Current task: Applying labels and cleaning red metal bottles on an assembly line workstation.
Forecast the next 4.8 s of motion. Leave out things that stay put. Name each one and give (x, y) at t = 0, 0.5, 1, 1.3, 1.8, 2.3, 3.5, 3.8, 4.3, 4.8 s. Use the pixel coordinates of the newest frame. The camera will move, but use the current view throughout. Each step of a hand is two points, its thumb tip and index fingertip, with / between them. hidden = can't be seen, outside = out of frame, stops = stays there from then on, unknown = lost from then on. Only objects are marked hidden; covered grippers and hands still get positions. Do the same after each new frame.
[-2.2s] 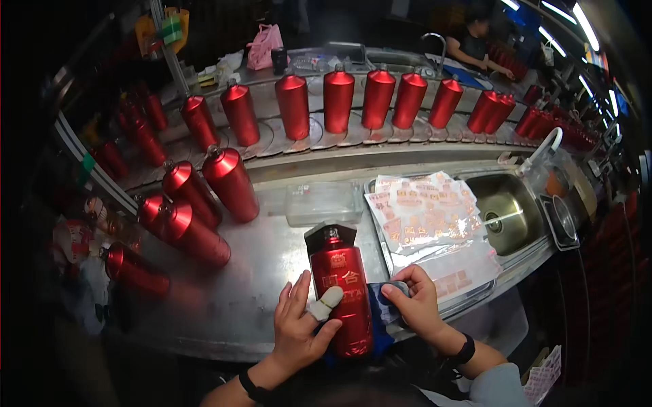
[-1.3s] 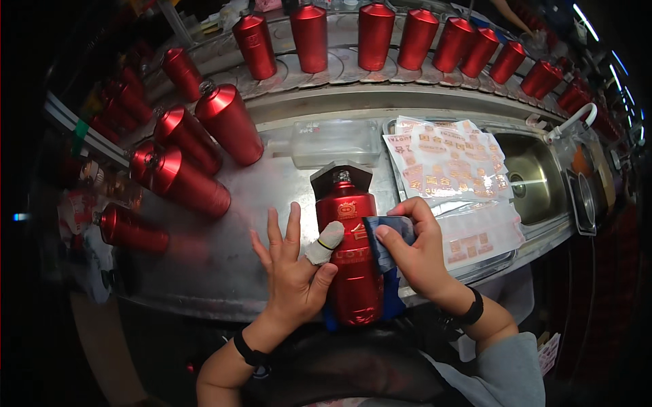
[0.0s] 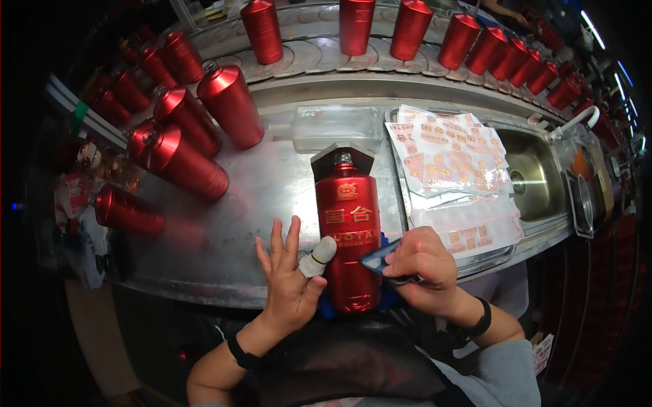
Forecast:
red metal bottle: (349, 238) (349, 238) (349, 238) (349, 238) (326, 214) (324, 190) (303, 173) (300, 174) (299, 178) (296, 184)
blue squeegee card: (386, 261) (384, 248) (369, 213) (359, 203) (348, 191) (466, 200) hidden hidden hidden (469, 182)
left hand: (330, 277)/(331, 246) (337, 232)/(343, 201) (318, 262)/(326, 233) (271, 268)/(274, 232) (292, 205)/(285, 172) (300, 169)/(302, 147) (268, 164)/(274, 145) (264, 163)/(271, 146) (262, 167)/(271, 151) (262, 169)/(271, 154)
right hand: (389, 273)/(392, 270) (369, 258)/(377, 241) (354, 216)/(360, 203) (312, 290)/(297, 280) (341, 188)/(353, 177) (458, 167)/(465, 178) (448, 177)/(461, 150) (448, 177)/(467, 151) (459, 166)/(470, 161) (476, 151)/(481, 152)

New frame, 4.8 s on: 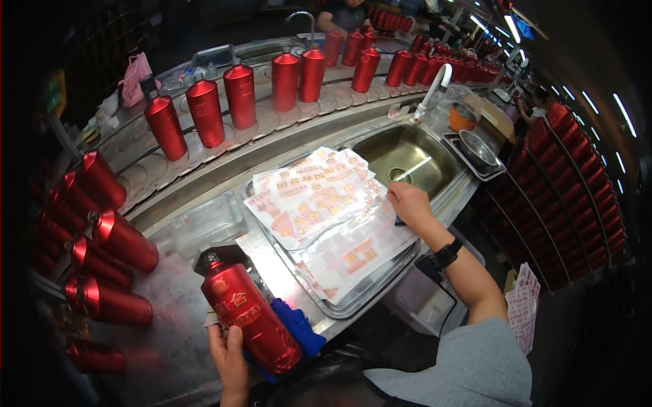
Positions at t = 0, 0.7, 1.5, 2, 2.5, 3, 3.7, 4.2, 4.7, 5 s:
red metal bottle: (250, 315) (251, 318) (243, 316) (244, 317) (245, 318) (241, 321) (235, 323) (231, 324) stops
blue squeegee card: (400, 221) (422, 198) hidden hidden hidden hidden hidden hidden hidden hidden
small gold square-seal decal: (385, 209) (401, 187) (338, 251) (221, 354) (221, 354) (221, 354) (221, 354) (221, 354) (213, 354) (214, 356)
left hand: (232, 326)/(228, 306) (235, 327)/(223, 303) (239, 344)/(215, 308) (266, 352)/(215, 320) (257, 355)/(213, 320) (254, 359)/(210, 322) (250, 362)/(203, 324) (244, 363)/(199, 324) stops
right hand: (390, 193)/(395, 191) (410, 186)/(413, 183) (274, 354)/(267, 346) (252, 321)/(253, 313) (273, 356)/(287, 327) (269, 360)/(282, 329) (262, 363)/(278, 332) (259, 364)/(275, 334) (244, 358)/(264, 330) (243, 357)/(266, 330)

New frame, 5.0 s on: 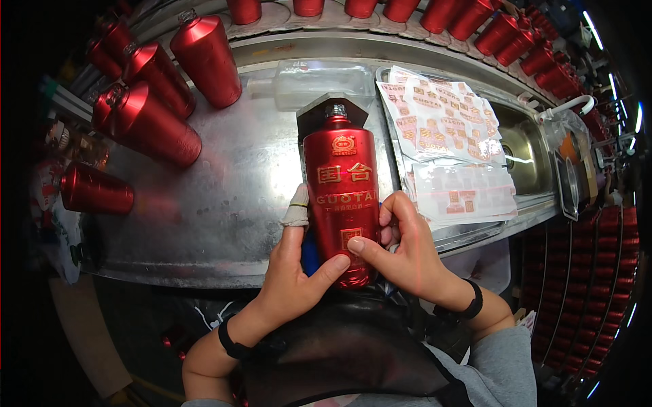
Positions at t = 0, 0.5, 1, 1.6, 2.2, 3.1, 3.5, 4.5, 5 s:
left hand: (348, 258)/(304, 187) (346, 259)/(303, 188) (345, 260)/(301, 189) (346, 248)/(305, 182) (344, 233)/(311, 177) (342, 235)/(306, 177) (343, 241)/(306, 179) (350, 248)/(306, 179) (330, 259)/(299, 196)
right hand: (350, 244)/(386, 224) (353, 248)/(384, 225) (350, 244)/(385, 225) (353, 245)/(384, 227) (353, 237)/(383, 227) (354, 237)/(381, 228) (353, 244)/(382, 227) (355, 246)/(384, 230) (372, 249)/(387, 238)

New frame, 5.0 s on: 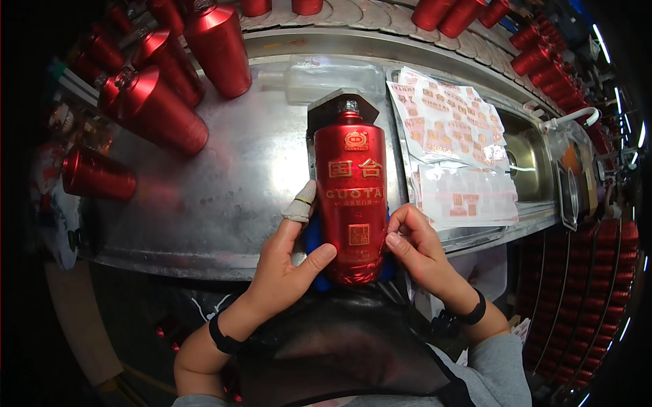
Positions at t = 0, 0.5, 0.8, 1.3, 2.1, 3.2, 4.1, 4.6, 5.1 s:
blue squeegee card: hidden hidden hidden hidden (402, 226) (353, 275) (414, 249) (396, 261) (413, 255)
left hand: (336, 249)/(309, 185) (338, 252)/(307, 185) (341, 250)/(310, 184) (353, 243)/(314, 176) (354, 258)/(314, 183) (330, 248)/(311, 187) (351, 261)/(360, 230) (331, 276)/(333, 243) (361, 279)/(367, 253)
right hand: (379, 241)/(394, 231) (370, 252)/(390, 233) (366, 253)/(391, 234) (360, 244)/(391, 233) (407, 220)/(410, 195) (369, 291)/(362, 285) (406, 243)/(421, 232) (395, 252)/(409, 239) (413, 244)/(424, 234)

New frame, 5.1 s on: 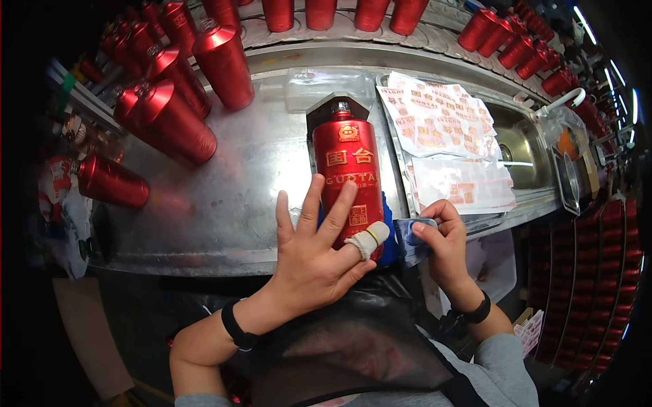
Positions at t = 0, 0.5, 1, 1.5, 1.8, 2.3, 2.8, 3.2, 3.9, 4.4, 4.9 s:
red metal bottle: (348, 185) (348, 185) (348, 185) (348, 185) (348, 185) (355, 182) (182, 326) (141, 387) (178, 339) (183, 339) (124, 346)
blue squeegee card: (414, 239) (395, 245) (401, 249) (396, 230) (413, 220) hidden hidden hidden hidden hidden hidden
small gold square-seal decal: (358, 216) (358, 216) (358, 216) (358, 216) (358, 216) (367, 200) (219, 392) hidden hidden hidden hidden
left hand: (366, 262)/(369, 237) (332, 270)/(330, 239) (357, 249)/(359, 220) (329, 257)/(327, 225) (304, 151)/(310, 140) (344, 101)/(353, 119) (86, 197)/(128, 181) (133, 373)/(127, 371) (177, 336)/(176, 342) (181, 331)/(183, 336) (96, 276)/(87, 270)
right hand: (413, 228)/(423, 218) (393, 237)/(403, 223) (400, 240)/(410, 226) (396, 220)/(406, 213) (413, 215)/(418, 203) (365, 252)/(384, 203) (335, 292)/(326, 238) (253, 261)/(222, 199) (310, 123)/(303, 91) (281, 144)/(266, 109) (321, 174)/(315, 131)

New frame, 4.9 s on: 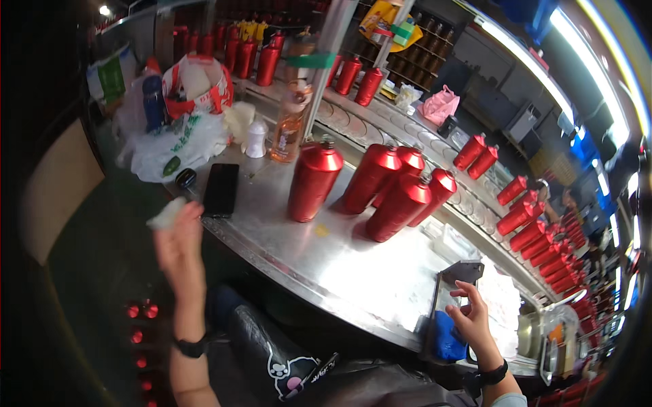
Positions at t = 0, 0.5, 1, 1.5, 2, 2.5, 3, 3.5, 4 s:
red metal bottle: (314, 181) (311, 197) (453, 318) (448, 313) (448, 315) (447, 317) (450, 316) (448, 315) (451, 310)
blue squeegee card: hidden hidden hidden hidden (496, 328) (504, 299) (507, 302) (481, 331) (503, 329)
large gold lettering decal: hidden hidden hidden hidden hidden (499, 289) (506, 286) (470, 318) (494, 308)
left hand: (190, 229)/(176, 207) (323, 186)/(293, 150) (475, 293)/(453, 285) (472, 298)/(455, 284) (463, 317)/(441, 286) (465, 321)/(442, 292) (469, 318)/(445, 291) (465, 314)/(444, 289) (466, 313)/(446, 285)
right hand: (447, 308)/(457, 283) (471, 328)/(480, 309) (449, 362)/(474, 321) (441, 358)/(470, 316) (496, 308)/(497, 303) (504, 286)/(507, 283) (512, 286)/(513, 286) (479, 313)/(480, 314) (500, 310)/(501, 310)

